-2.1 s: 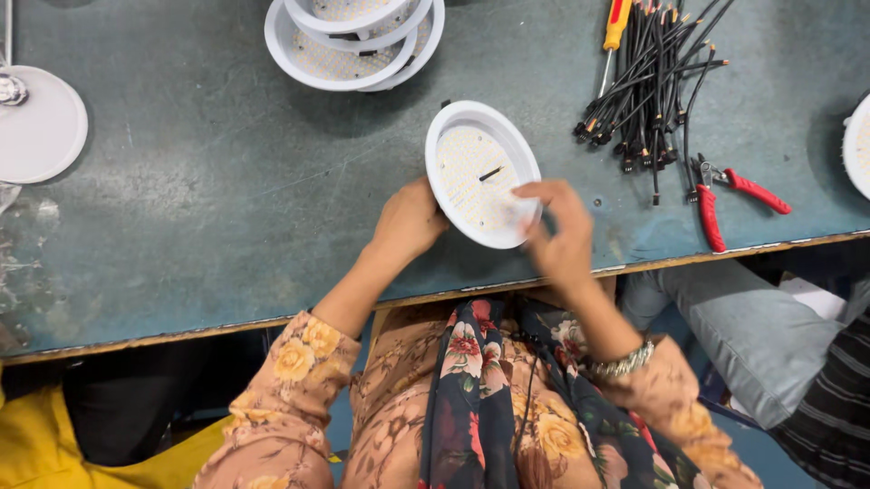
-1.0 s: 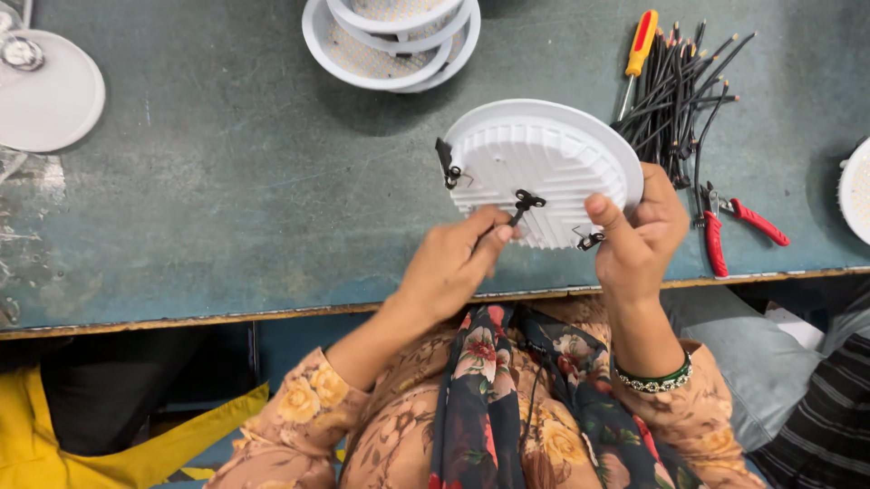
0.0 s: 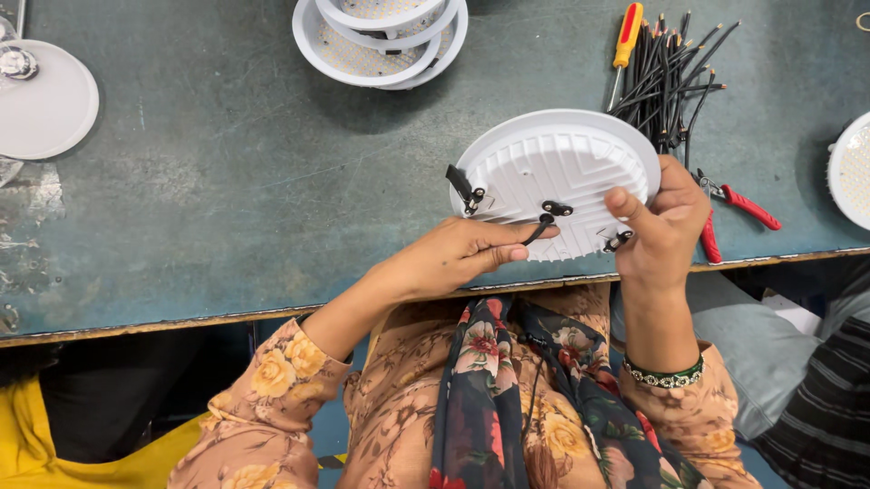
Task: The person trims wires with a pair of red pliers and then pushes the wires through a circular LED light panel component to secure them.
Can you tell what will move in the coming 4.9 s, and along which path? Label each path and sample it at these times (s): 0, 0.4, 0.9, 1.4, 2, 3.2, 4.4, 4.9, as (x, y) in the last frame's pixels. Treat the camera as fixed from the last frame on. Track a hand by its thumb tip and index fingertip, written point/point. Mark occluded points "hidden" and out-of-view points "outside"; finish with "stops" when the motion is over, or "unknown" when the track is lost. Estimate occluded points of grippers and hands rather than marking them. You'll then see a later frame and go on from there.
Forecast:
round white LED light panel: (555, 183) (552, 184) (619, 154) (513, 151) (510, 140) stops
short black cable: (534, 235) (524, 237) (510, 224) (461, 253) (502, 165) (471, 158) (588, 230) (583, 261)
left hand: (523, 256)/(550, 231) (506, 259)/(534, 236) (502, 228)/(513, 189) (482, 206)/(493, 197) (484, 137)/(508, 125) (538, 224)/(536, 213) (559, 246)/(570, 234) (541, 274)/(546, 265)
right hand: (609, 190)/(627, 166) (602, 194)/(623, 175) (658, 183)/(681, 174) (513, 202)/(504, 188) (514, 266)/(503, 239) (564, 254)/(540, 242) (714, 233)/(691, 220) (687, 229)/(677, 231)

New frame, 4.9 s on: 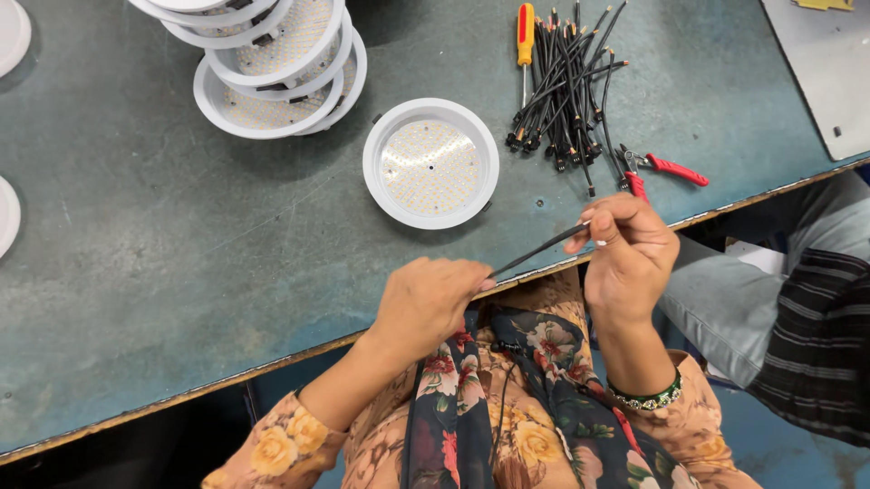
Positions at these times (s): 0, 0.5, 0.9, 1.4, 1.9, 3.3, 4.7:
short black cable: (517, 262) (511, 249) (518, 256) (517, 241) (486, 245) (478, 272) (486, 261)
red-handled pliers: (650, 173) (650, 173) (650, 173) (650, 173) (661, 221) (601, 285) (633, 233)
left hand: (480, 283)/(483, 273) (529, 252)/(534, 244) (533, 263)/(537, 251) (520, 245)/(517, 241) (506, 245)/(508, 230) (502, 276)/(505, 267) (512, 271)/(520, 268)
right hand: (604, 210)/(597, 213) (568, 222)/(564, 226) (578, 240)/(567, 247) (627, 180)/(690, 136) (658, 244)/(658, 196) (625, 328)/(603, 253) (590, 289)/(592, 233)

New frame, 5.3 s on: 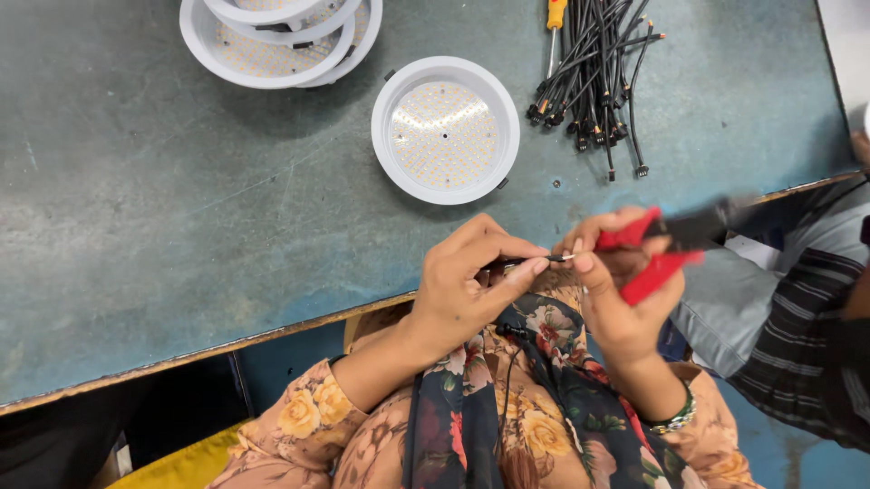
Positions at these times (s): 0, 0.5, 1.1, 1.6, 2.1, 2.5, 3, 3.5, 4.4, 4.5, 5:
short black cable: (517, 261) (544, 244) (507, 262) (507, 250) (512, 256) (510, 246) (509, 247) (510, 225) (517, 231) (516, 232) (510, 234)
red-handled pliers: (661, 247) (573, 304) (578, 276) (595, 252) (583, 266) (587, 255) (594, 247) (566, 259) (567, 270) stops
left hand: (537, 269)/(538, 252) (536, 241)/(547, 238) (518, 243)/(531, 235) (531, 252)/(539, 244) (526, 260)/(514, 215) (533, 267)/(529, 238) (534, 254)/(537, 230) (529, 235)/(543, 217) (533, 238)/(545, 214) (533, 239)/(546, 217) (530, 239)/(537, 223)
right hand: (573, 260)/(600, 229) (543, 253)/(574, 258) (528, 271)/(557, 245) (541, 249)/(573, 221) (543, 258)/(564, 235) (546, 244)/(572, 222) (559, 234)/(584, 212) (545, 276)/(574, 223) (553, 288)/(571, 240) (560, 291)/(576, 244) (567, 287)/(565, 253)

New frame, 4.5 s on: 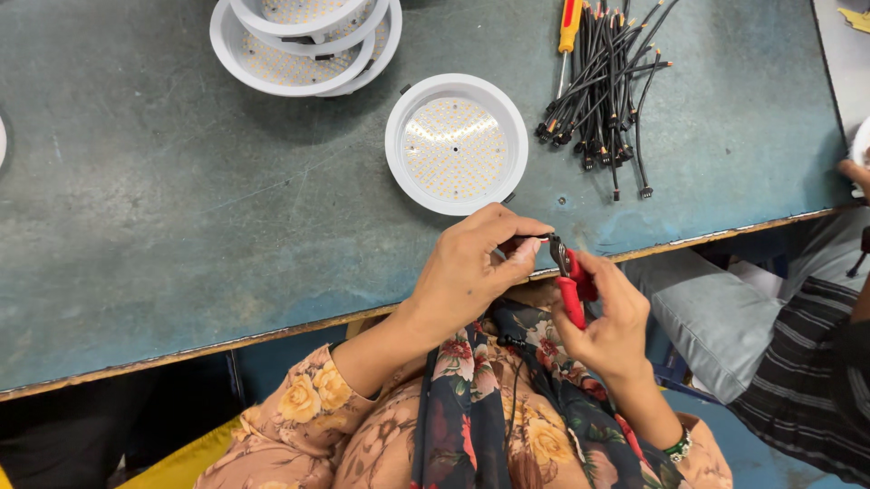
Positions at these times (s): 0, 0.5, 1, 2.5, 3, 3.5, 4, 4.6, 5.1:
short black cable: (517, 240) (511, 243) (508, 242) (559, 224) (591, 255) (591, 308) stops
red-handled pliers: (571, 280) (567, 279) (565, 283) (606, 194) stops
left hand: (533, 248)/(546, 227) (530, 248)/(538, 233) (526, 245)/(534, 232) (559, 236)/(568, 224) (556, 217)/(547, 206) (598, 221)/(596, 216) (545, 172)/(563, 168) (519, 262)/(529, 258) (599, 198)/(590, 192)
right hand: (560, 301)/(575, 255) (568, 297)/(566, 264) (552, 306)/(539, 287) (638, 215)/(612, 203) (594, 229)/(581, 223) (588, 243)/(567, 243) (608, 240)/(585, 230) (610, 238)/(587, 229) (599, 242)/(575, 234)

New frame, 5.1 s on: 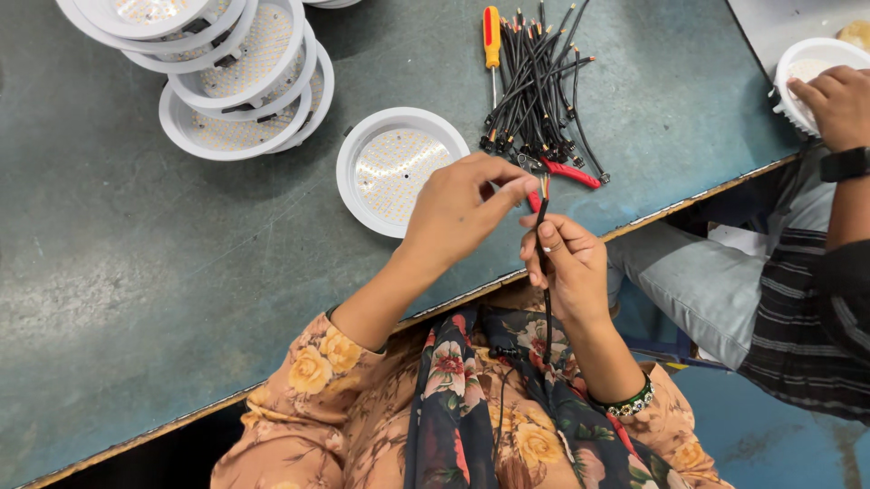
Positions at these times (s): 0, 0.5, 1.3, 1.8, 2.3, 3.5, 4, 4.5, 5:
short black cable: (546, 288) (549, 306) (619, 211) hidden hidden hidden hidden hidden hidden
left hand: (528, 183)/(523, 180) (548, 195)/(534, 194) (472, 189)/(469, 182) (457, 244)/(458, 238) (490, 287)/(487, 288) (418, 251)/(417, 247) (430, 252)/(428, 253) (439, 257)/(434, 256) (440, 257)/(434, 255)
right hand: (548, 223)/(526, 221) (535, 228)/(520, 225) (603, 213)/(574, 195) (570, 219)/(558, 209) (503, 241)/(481, 226) (512, 252)/(503, 238) (512, 259)/(504, 245) (508, 235)/(501, 223) (499, 211)/(497, 203)

